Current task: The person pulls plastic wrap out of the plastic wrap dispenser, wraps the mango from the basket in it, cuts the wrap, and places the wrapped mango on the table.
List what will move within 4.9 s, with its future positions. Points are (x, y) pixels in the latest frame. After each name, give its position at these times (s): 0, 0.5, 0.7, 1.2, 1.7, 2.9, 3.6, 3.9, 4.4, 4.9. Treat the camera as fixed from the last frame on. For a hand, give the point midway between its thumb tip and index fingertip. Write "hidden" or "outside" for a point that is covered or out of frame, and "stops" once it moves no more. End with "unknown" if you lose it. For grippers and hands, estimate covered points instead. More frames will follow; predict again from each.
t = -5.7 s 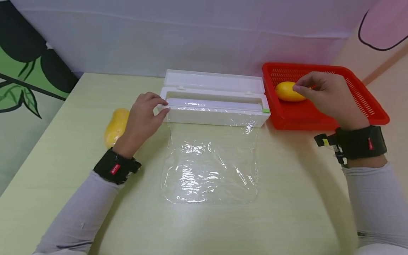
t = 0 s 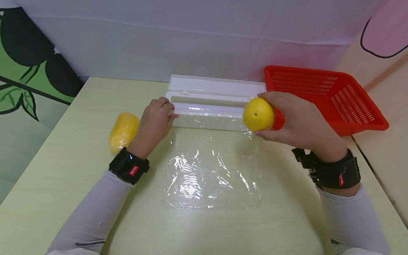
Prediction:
yellow mango: hidden (226, 140) (221, 145) (211, 155) (207, 152) (221, 146) stops
clear plastic wrap sheet: (212, 169) (212, 169) (212, 169) (212, 169) (212, 169) (212, 169) (212, 169) (217, 166) (218, 166) (219, 159)

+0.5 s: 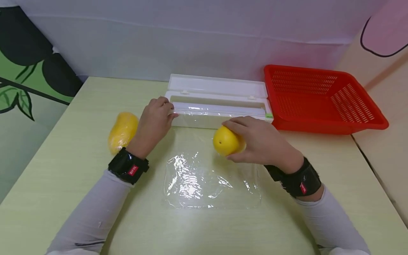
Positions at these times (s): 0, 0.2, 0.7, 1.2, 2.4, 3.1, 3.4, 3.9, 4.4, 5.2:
yellow mango: (228, 140) (222, 146) (212, 155) (208, 152) (222, 146) stops
clear plastic wrap sheet: (212, 169) (212, 169) (212, 169) (212, 169) (212, 169) (212, 169) (217, 166) (218, 167) (219, 160) (219, 150)
left hand: (169, 113) (170, 112) (169, 112) (169, 112) (170, 118) (170, 180) (171, 188) (174, 195) (171, 180) (175, 158)
right hand: (220, 141) (215, 147) (204, 156) (199, 153) (227, 145) (249, 183) (250, 189) (254, 191) (254, 180) (250, 160)

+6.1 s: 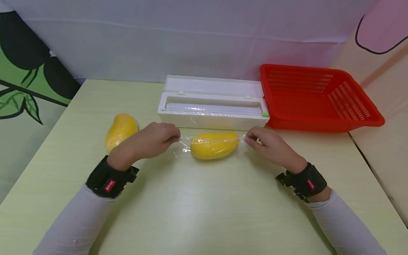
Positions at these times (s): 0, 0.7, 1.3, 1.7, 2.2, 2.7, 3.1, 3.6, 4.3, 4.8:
yellow mango: (214, 146) (214, 146) (214, 146) (214, 146) (214, 146) (214, 143) (213, 142) (212, 142) (213, 140) (211, 135)
clear plastic wrap sheet: (213, 144) (213, 140) (213, 140) (214, 141) (214, 142) (214, 141) (213, 141) (213, 141) (214, 138) (212, 134)
left hand: (173, 142) (175, 137) (178, 136) (182, 137) (185, 137) (188, 141) (193, 148) (196, 148) (197, 145) (195, 138)
right hand: (239, 142) (238, 139) (237, 139) (233, 136) (233, 137) (232, 138) (232, 139) (232, 139) (232, 130) (213, 137)

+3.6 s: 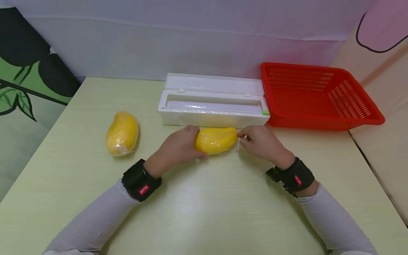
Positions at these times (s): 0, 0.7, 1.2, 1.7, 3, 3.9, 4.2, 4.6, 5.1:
yellow mango: (214, 140) (215, 138) (213, 133) (212, 130) (212, 125) (210, 125) stops
clear plastic wrap sheet: (214, 139) (215, 136) (213, 132) (212, 129) (212, 124) (210, 124) stops
left hand: (197, 146) (198, 143) (196, 136) (194, 132) (196, 126) (193, 126) stops
right hand: (233, 138) (233, 128) (215, 135) (212, 132) (217, 124) (217, 124) (217, 126) stops

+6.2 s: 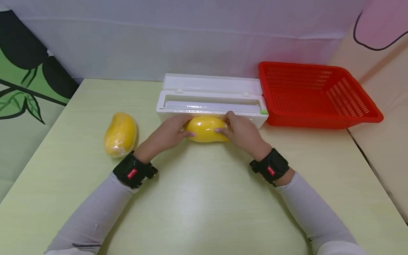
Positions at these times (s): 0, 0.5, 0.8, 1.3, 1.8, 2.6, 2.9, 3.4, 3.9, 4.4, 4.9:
left hand: (190, 127) (190, 128) (190, 128) (190, 129) (189, 125) (169, 109) (166, 107) (166, 112) (165, 114) stops
right hand: (214, 128) (214, 132) (214, 131) (212, 129) (214, 128) (226, 119) (242, 107) (249, 109) (250, 114) (255, 114) (254, 120)

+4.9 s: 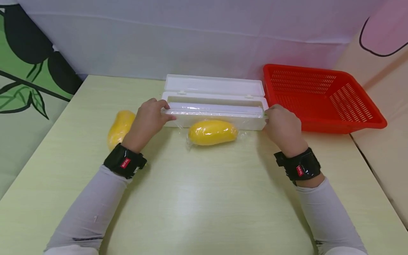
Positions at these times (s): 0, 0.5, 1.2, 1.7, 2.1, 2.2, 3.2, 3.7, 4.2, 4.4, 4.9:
right hand: (259, 122) (259, 117) (256, 117) (255, 114) (254, 113) (254, 113) (248, 114) stops

